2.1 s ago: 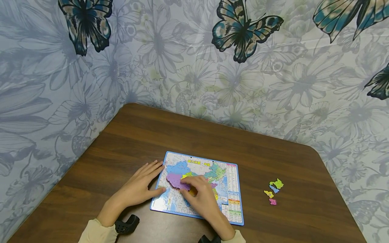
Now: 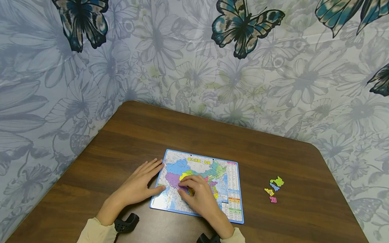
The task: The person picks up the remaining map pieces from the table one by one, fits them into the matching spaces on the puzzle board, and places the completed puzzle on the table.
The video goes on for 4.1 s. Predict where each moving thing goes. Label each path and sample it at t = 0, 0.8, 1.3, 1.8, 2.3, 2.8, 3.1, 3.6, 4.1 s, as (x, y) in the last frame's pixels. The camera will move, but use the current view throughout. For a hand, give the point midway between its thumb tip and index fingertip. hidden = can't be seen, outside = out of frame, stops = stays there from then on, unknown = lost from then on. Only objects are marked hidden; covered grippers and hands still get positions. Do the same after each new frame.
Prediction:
right hand: (178, 190) (179, 191) (179, 192) (181, 190) (191, 187) (204, 184) (211, 183) (225, 180) (236, 183)

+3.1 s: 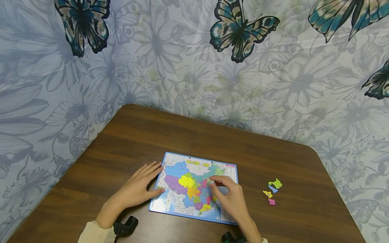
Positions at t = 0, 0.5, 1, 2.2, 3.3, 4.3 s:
right hand: (210, 185) (223, 182) (235, 184) (260, 190) (265, 192) (262, 190)

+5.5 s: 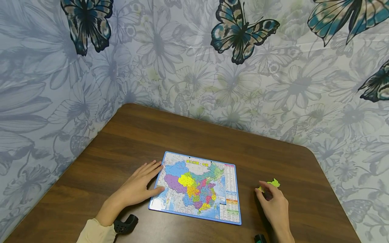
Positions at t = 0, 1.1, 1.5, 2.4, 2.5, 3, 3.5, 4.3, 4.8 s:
small yellow map puzzle piece: (260, 189) (248, 179) (242, 176) (227, 174) (225, 174) (218, 176) (213, 179) (209, 180) (209, 180)
right hand: (258, 188) (246, 178) (239, 176) (223, 175) (221, 176) (215, 177) (209, 179) (205, 182) (205, 183)

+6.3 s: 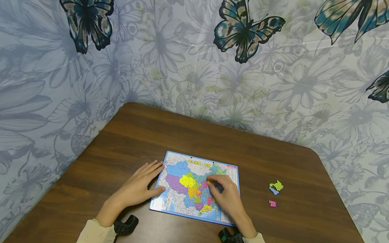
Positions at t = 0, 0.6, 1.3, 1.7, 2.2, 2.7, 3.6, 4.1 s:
right hand: (207, 183) (207, 183) (212, 183) (224, 181) (235, 181) (218, 184) (216, 185) (225, 183)

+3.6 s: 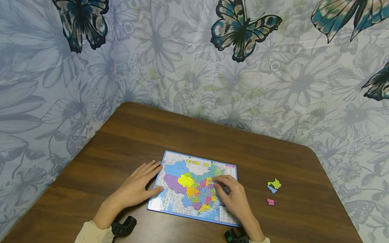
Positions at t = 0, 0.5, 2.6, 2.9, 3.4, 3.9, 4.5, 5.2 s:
right hand: (214, 184) (224, 182) (276, 180) (280, 181) (281, 185) (278, 185) stops

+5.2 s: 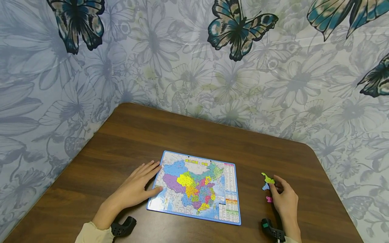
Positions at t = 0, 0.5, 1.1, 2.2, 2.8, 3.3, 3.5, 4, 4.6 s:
green map puzzle piece: (269, 179) (266, 178) (258, 175) (242, 169) (233, 165) (227, 165) (225, 165) (220, 167) (219, 168)
right hand: (274, 182) (271, 181) (264, 178) (247, 172) (237, 168) (230, 168) (228, 168) (223, 169) (222, 170)

